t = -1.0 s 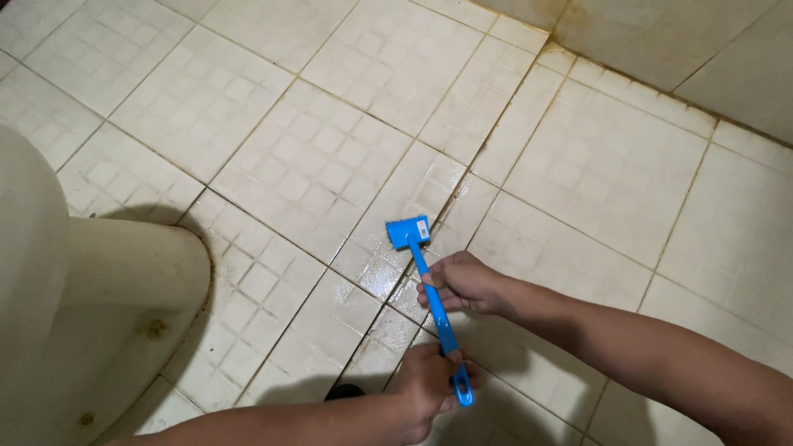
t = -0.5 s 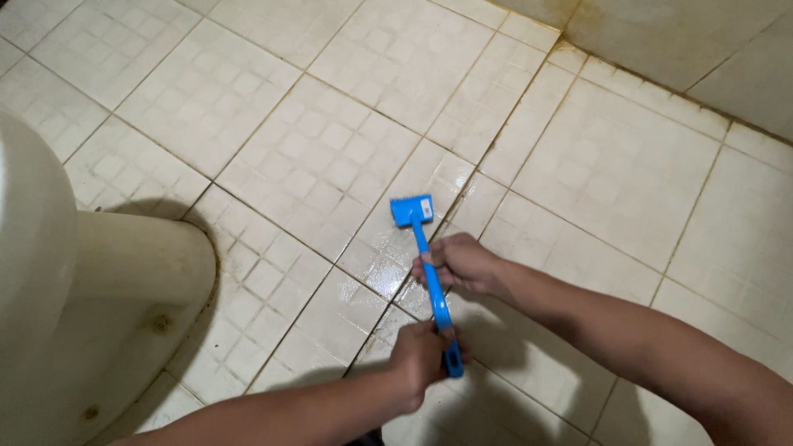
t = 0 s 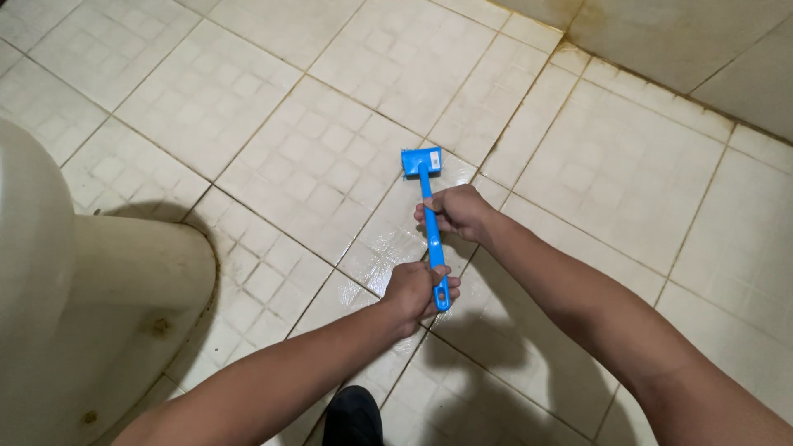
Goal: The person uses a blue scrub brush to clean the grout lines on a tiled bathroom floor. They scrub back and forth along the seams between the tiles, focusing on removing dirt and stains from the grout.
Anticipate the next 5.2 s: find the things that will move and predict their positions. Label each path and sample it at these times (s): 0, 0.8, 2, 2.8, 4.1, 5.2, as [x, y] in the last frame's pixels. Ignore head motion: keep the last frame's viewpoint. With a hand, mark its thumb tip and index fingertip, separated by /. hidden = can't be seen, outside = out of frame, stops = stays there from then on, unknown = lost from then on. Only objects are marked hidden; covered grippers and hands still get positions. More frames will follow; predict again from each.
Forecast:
blue scrub brush: [430, 217] [452, 295] [450, 221] [460, 261] [460, 249] [451, 201]
left hand: [444, 269]/[450, 272] [465, 360]/[478, 365] [459, 273]/[466, 280] [469, 320]/[479, 327] [470, 305]/[479, 311] [460, 252]/[465, 258]
right hand: [428, 199]/[422, 204] [449, 274]/[443, 278] [450, 202]/[445, 205] [457, 241]/[449, 246] [459, 228]/[451, 235] [451, 183]/[445, 186]

